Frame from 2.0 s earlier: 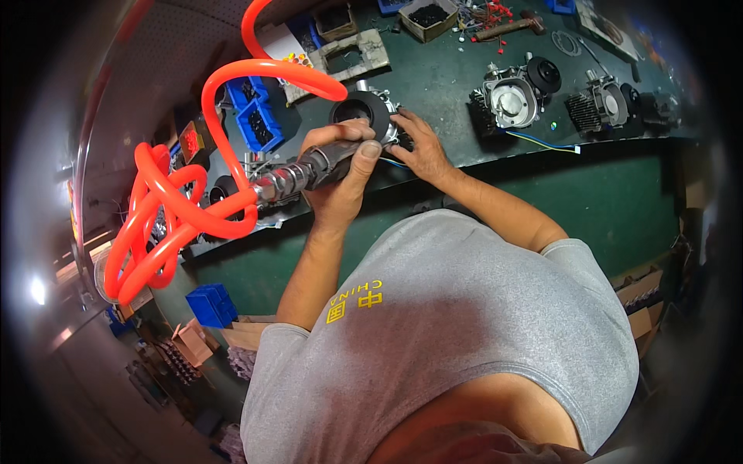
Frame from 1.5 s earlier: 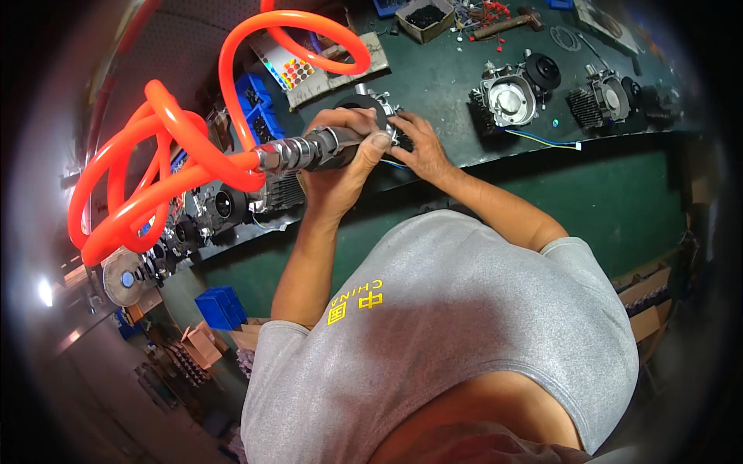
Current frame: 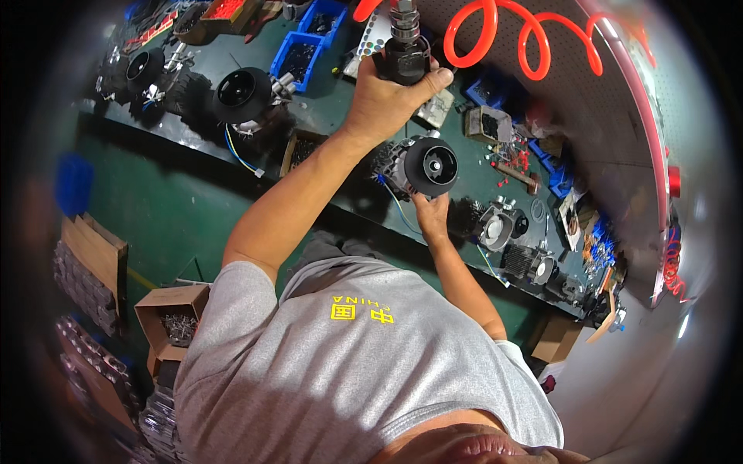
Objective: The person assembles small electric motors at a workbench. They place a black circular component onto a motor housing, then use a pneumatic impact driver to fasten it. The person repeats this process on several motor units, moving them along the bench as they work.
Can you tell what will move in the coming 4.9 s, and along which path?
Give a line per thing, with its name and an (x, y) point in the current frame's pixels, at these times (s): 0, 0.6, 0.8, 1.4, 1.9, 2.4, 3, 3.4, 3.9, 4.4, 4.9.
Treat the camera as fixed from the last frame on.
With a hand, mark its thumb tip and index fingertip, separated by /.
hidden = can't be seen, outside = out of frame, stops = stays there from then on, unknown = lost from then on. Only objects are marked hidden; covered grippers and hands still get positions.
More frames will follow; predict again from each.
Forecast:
pneumatic driver with red coiled hose: (405, 56) (409, 56) (420, 54) (493, 108) (479, 101) (503, 100) (518, 69) (412, 98) (398, 121) (397, 127) (393, 125)
motor top with black impeller: (430, 166) (434, 169) (433, 168) (430, 169) (426, 164) (442, 161) (460, 164) (477, 171) (473, 174) (476, 179) (473, 183)
finned metal motor housing with wires: (398, 169) (400, 171) (398, 170) (399, 179) (399, 176) (406, 172) (413, 169) (414, 168) (412, 173) stops
left hand: (452, 77)/(436, 71) (452, 77)/(436, 71) (459, 80)/(444, 72) (507, 144)/(499, 121) (501, 140)/(492, 118) (522, 144)/(513, 122) (539, 113)/(536, 95) (431, 125)/(420, 114) (417, 144)/(409, 136) (413, 151)/(409, 145) (409, 150)/(406, 143)
right hand: (411, 191)/(427, 172) (414, 192)/(427, 175) (413, 192)/(425, 174) (410, 190)/(426, 169) (450, 170)/(460, 160) (459, 160)/(453, 153) (481, 162)/(473, 157) (498, 171)/(492, 164) (494, 175)/(488, 163) (497, 181)/(490, 168) (494, 184)/(486, 169)

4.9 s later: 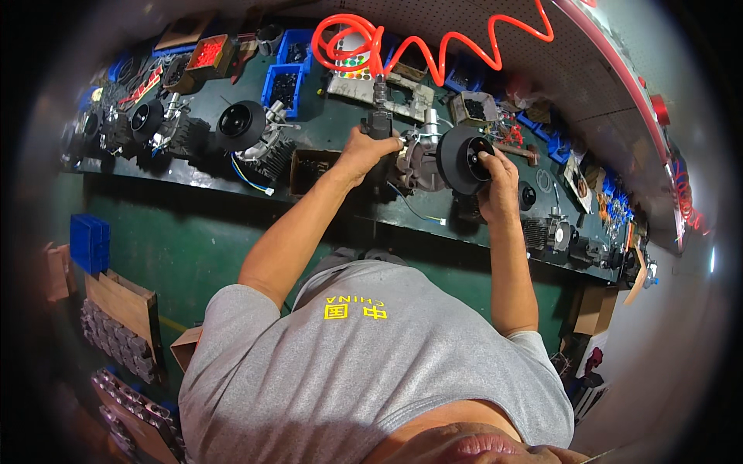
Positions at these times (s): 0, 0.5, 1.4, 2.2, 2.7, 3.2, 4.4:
pneumatic driver with red coiled hose: (380, 125) (380, 121) (383, 115) (390, 119) (396, 125) (388, 120) (395, 119)
motor top with black impeller: (463, 159) (456, 159) (445, 160) (447, 167) (455, 162) (458, 169) (469, 161)
left hand: (399, 144)/(395, 139) (398, 140)/(394, 137) (395, 138)/(391, 135) (401, 142)/(396, 137) (402, 147)/(398, 142) (400, 143)/(391, 135) (412, 139)/(411, 128)
right hand: (481, 154)/(472, 143) (474, 154)/(468, 142) (463, 155)/(462, 136) (461, 163)/(464, 144) (473, 155)/(465, 149) (470, 164)/(470, 143) (487, 154)/(478, 146)

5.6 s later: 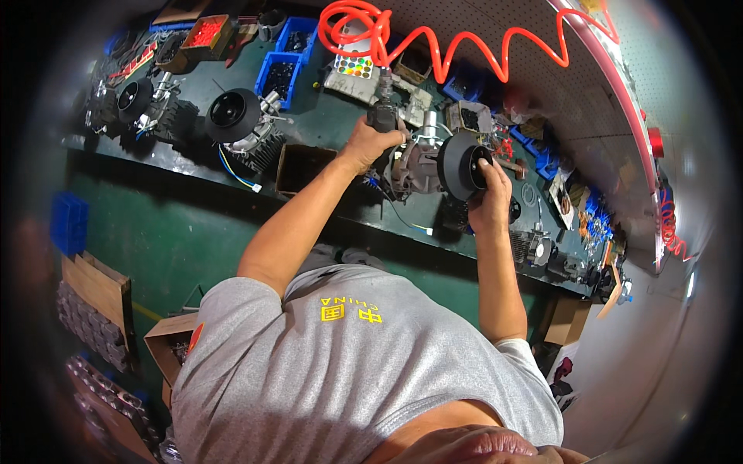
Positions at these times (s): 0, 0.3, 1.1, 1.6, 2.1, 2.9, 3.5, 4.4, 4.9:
pneumatic driver with red coiled hose: (383, 117) (379, 111) (366, 123) (335, 124) (283, 158) (72, 210) (66, 138) (74, 116) (69, 121)
motor top with black impeller: (461, 166) (458, 168) (463, 170) (436, 177) (446, 182) (446, 182) hidden hidden hidden
left hand: (404, 137)/(403, 130) (402, 129)/(402, 122) (387, 137)/(381, 130) (362, 137)/(351, 130) (314, 174)/(302, 158) (88, 206)/(83, 201) (77, 139)/(76, 132) (75, 129)/(80, 120) (68, 138)/(73, 127)
right hand: (485, 159)/(479, 155) (480, 167)/(474, 161) (476, 165)/(473, 161) (442, 173)/(453, 172) (445, 184)/(464, 176) (132, 122)/(147, 79) (127, 74)/(152, 44) (209, 103)/(212, 61) (142, 104)/(124, 78)

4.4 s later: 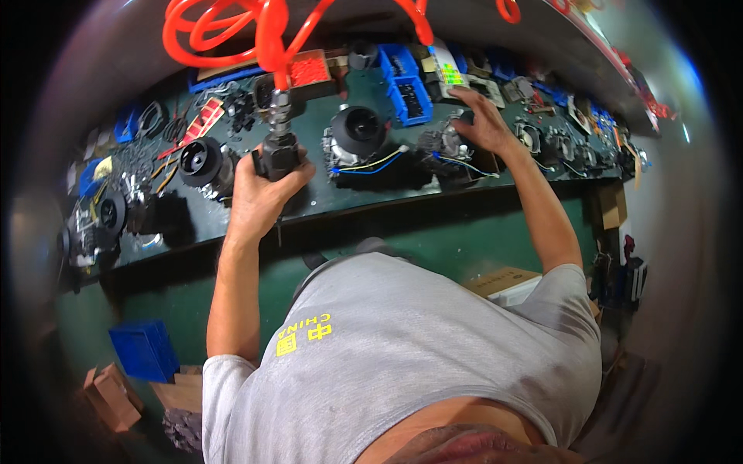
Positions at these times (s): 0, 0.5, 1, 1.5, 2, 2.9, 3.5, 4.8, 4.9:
pneumatic driver with red coiled hose: (279, 155) (270, 165) (276, 173) (300, 187) (291, 196) (166, 159) (74, 120) (114, 89) (120, 88)
motor unit with black impeller: (208, 167) (208, 167) (208, 167) (210, 167) (206, 170) (239, 185) (201, 170) (208, 171) (208, 171)
left hand: (308, 169)/(297, 159) (299, 183)/(288, 171) (302, 191)/(291, 175) (320, 215)/(308, 197) (309, 224)/(298, 207) (199, 167)/(185, 157) (100, 108)/(91, 96) (142, 80)/(143, 69) (149, 77)/(149, 67)
right hand: (451, 121)/(446, 87) (378, 130)/(336, 104) (356, 141)/(330, 107) (203, 173)/(192, 136) (182, 161)/(179, 117) (249, 175)/(248, 156) (198, 194)/(197, 182) (236, 178)/(251, 155) (235, 177)/(254, 151)

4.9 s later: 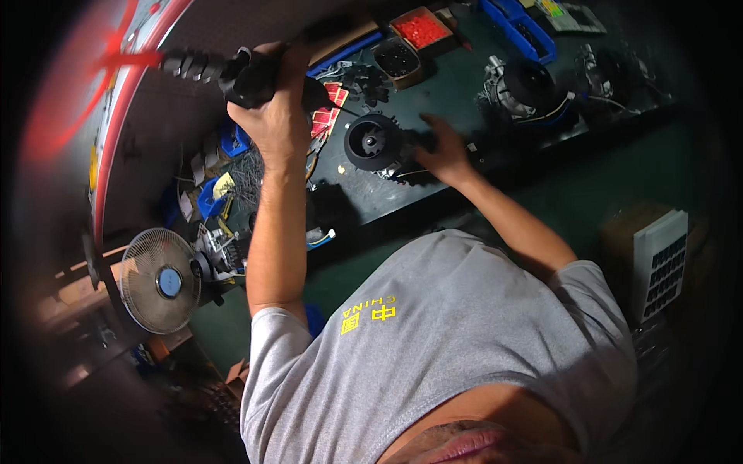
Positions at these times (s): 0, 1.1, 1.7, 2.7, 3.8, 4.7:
pneumatic driver with red coiled hose: (255, 79) (288, 103) (288, 99) (303, 85) (306, 193) (322, 180)
left hand: (297, 57)/(289, 47) (308, 77)/(298, 80) (322, 85)/(305, 75) (339, 73)/(321, 67) (341, 171)/(318, 163) (365, 168)/(341, 157)
right hand: (413, 148)/(424, 118) (393, 173)/(403, 128) (396, 171)/(402, 128) (387, 120)/(381, 105) (392, 169)/(398, 125) (392, 168)/(400, 127)

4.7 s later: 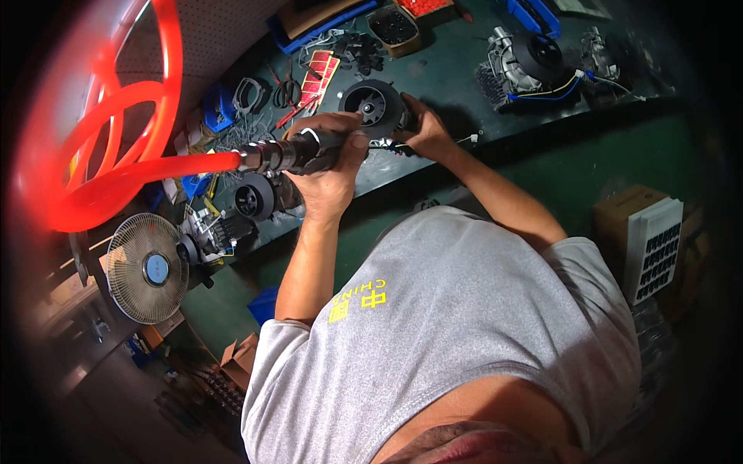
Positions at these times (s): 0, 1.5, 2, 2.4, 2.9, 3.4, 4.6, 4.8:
pneumatic driver with red coiled hose: (316, 150) (356, 90) (361, 73) (365, 64) (265, 77) (263, 103) (293, 76) (296, 73)
motor unit with black impeller: (377, 114) (388, 118) (388, 118) (390, 121) (384, 113) (390, 109) stops
left hand: (364, 135)/(337, 123) (398, 69)/(383, 60) (407, 64)/(394, 53) (417, 60)/(408, 47) (342, 72)/(326, 62) (293, 83)/(284, 82) (333, 79)/(318, 65) (334, 75)/(319, 71)
right hand: (388, 138)/(397, 95) (394, 131)/(408, 101) (395, 130)/(410, 101) (405, 117)/(405, 103) stops

